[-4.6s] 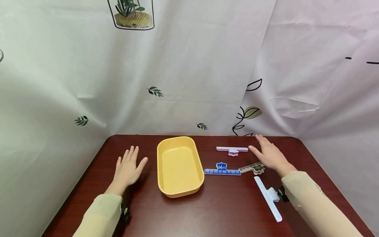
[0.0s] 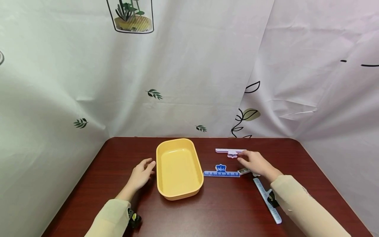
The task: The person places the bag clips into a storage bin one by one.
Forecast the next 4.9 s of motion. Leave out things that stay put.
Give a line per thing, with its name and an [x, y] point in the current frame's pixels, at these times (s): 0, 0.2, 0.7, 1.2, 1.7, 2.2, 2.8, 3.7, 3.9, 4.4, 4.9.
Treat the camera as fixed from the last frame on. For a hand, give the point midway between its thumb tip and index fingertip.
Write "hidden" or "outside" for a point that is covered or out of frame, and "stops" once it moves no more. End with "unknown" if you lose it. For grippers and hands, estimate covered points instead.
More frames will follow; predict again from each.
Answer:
left hand: [149, 161] [150, 162] [151, 163] [152, 164] [153, 165] [154, 166] [155, 165] stops
right hand: [237, 158] [237, 159] [235, 160] [233, 162] [230, 163] [228, 165] [225, 165] [221, 168] stops

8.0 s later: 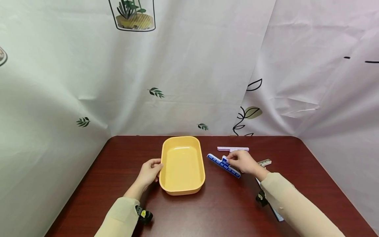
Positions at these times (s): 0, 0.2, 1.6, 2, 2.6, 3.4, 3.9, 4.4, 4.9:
dark blue piano-pattern bag clip: [224, 165] [224, 163] [222, 161] [221, 159] [218, 158] [211, 159] [207, 159] [203, 158] [198, 158]
right hand: [225, 163] [226, 162] [225, 157] [225, 157] [222, 157] [215, 158] [211, 158] [207, 158] [202, 157]

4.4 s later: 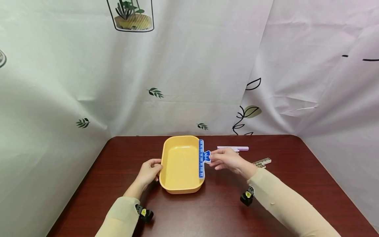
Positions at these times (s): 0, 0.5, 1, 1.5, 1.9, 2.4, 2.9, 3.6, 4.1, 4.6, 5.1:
dark blue piano-pattern bag clip: [203, 158] [198, 158] [194, 159] [191, 160] [188, 160] [185, 162] [181, 164] [177, 166] [176, 167] [173, 168] [172, 169]
right hand: [207, 157] [202, 157] [198, 157] [195, 157] [191, 158] [188, 160] [183, 162] [179, 163] [177, 165] [174, 166] [173, 168]

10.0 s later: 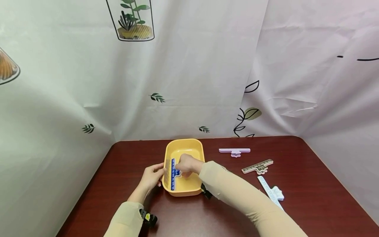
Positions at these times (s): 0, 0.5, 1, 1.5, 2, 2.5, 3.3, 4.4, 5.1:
right hand: [174, 170] [174, 169] [176, 168] [177, 167] [178, 168] [180, 166] [185, 166] [195, 164] [201, 164]

